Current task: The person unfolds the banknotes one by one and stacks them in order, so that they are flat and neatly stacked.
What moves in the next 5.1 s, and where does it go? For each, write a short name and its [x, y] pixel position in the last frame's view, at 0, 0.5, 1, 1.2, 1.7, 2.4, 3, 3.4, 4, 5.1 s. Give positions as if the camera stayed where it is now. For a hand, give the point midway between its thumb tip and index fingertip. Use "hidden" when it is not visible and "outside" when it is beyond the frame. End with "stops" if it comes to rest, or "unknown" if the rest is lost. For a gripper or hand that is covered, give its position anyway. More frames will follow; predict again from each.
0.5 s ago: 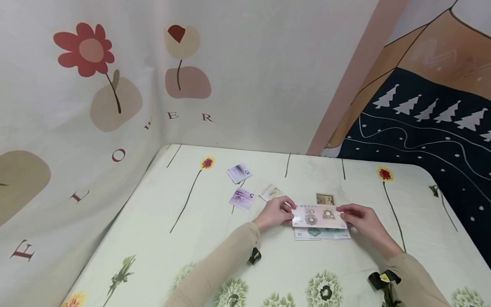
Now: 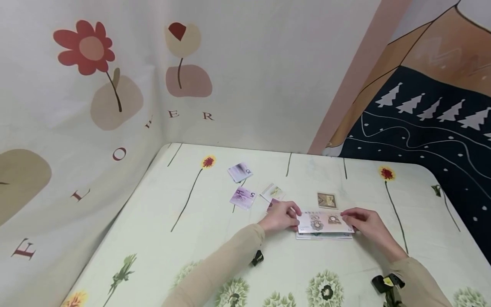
left hand: [294, 221] [294, 224] [293, 225] [294, 225] [294, 226] [294, 226] [296, 228] [292, 215] [266, 197] [227, 173]
right hand: [337, 217] [335, 219] [333, 223] [332, 223] [331, 223] [331, 223] [330, 225] [323, 218] [296, 204] [261, 189]

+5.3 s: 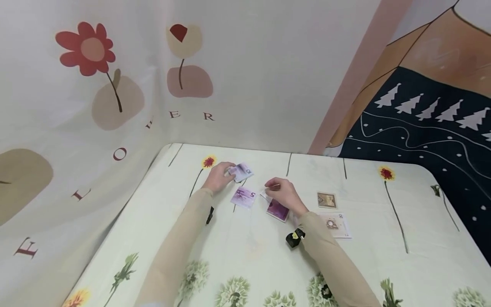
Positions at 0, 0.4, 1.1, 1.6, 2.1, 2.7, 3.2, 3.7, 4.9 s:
blue 10 banknote: [241, 172] [240, 173] [238, 176] [237, 176] [237, 177] [239, 173] [247, 168] [254, 169] [274, 176]
left hand: [229, 171] [231, 173] [228, 177] [228, 177] [227, 175] [228, 170] [235, 165] [242, 168] [264, 176]
right hand: [259, 189] [258, 191] [255, 190] [239, 177] [236, 178] [237, 175] [247, 168] [255, 167] [273, 174]

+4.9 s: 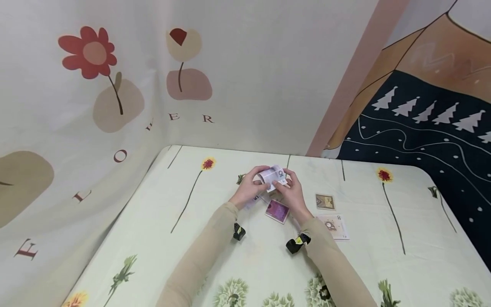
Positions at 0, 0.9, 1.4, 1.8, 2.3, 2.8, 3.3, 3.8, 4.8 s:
blue 10 banknote: [273, 177] [271, 186] [270, 185] [272, 183] [276, 182] [281, 186] [289, 190] [297, 198] [312, 209]
left hand: [263, 177] [264, 181] [261, 178] [261, 176] [258, 174] [260, 179] [269, 184] [277, 193] [289, 204]
right hand: [271, 176] [271, 184] [275, 182] [277, 180] [287, 179] [295, 184] [302, 188] [307, 194] [325, 204]

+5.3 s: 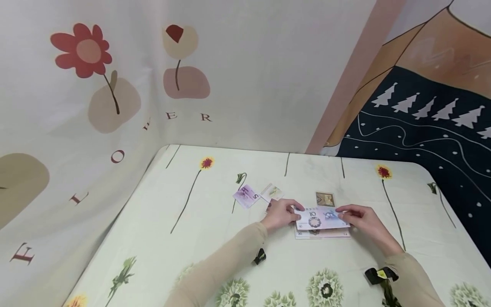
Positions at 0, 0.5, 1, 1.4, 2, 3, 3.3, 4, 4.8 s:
left hand: [296, 215] [298, 222] [298, 222] [297, 221] [296, 223] [298, 222] [292, 213] [264, 199] [238, 192]
right hand: [333, 213] [332, 219] [331, 222] [330, 221] [331, 222] [332, 218] [329, 214] [295, 209] [259, 207]

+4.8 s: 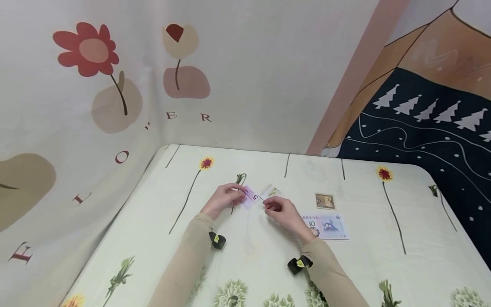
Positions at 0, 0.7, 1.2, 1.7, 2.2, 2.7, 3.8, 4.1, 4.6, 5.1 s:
purple 5 banknote: [250, 197] [245, 198] [245, 199] [246, 199] [246, 198] [246, 200] [261, 193] [262, 195] [262, 195] [270, 194]
left hand: [238, 193] [227, 190] [231, 193] [237, 196] [234, 190] [235, 188] [251, 186] [249, 184] [248, 184] [255, 186]
right hand: [258, 209] [244, 201] [243, 202] [242, 204] [243, 204] [242, 205] [252, 196] [253, 195] [260, 192] [270, 191]

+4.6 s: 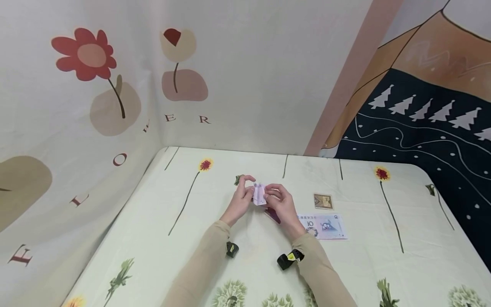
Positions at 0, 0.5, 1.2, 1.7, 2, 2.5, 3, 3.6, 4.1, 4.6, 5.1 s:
purple 5 banknote: [259, 194] [267, 194] [277, 196] [283, 198] [289, 199] [299, 203] [307, 209] [318, 219] [321, 225] stops
left hand: [247, 184] [253, 186] [259, 188] [262, 192] [266, 193] [275, 200] [282, 204] [292, 219] [294, 225] stops
right hand: [258, 192] [268, 191] [285, 193] [296, 196] [302, 197] [312, 201] [321, 204] [331, 212] [331, 220] [330, 221] [329, 223]

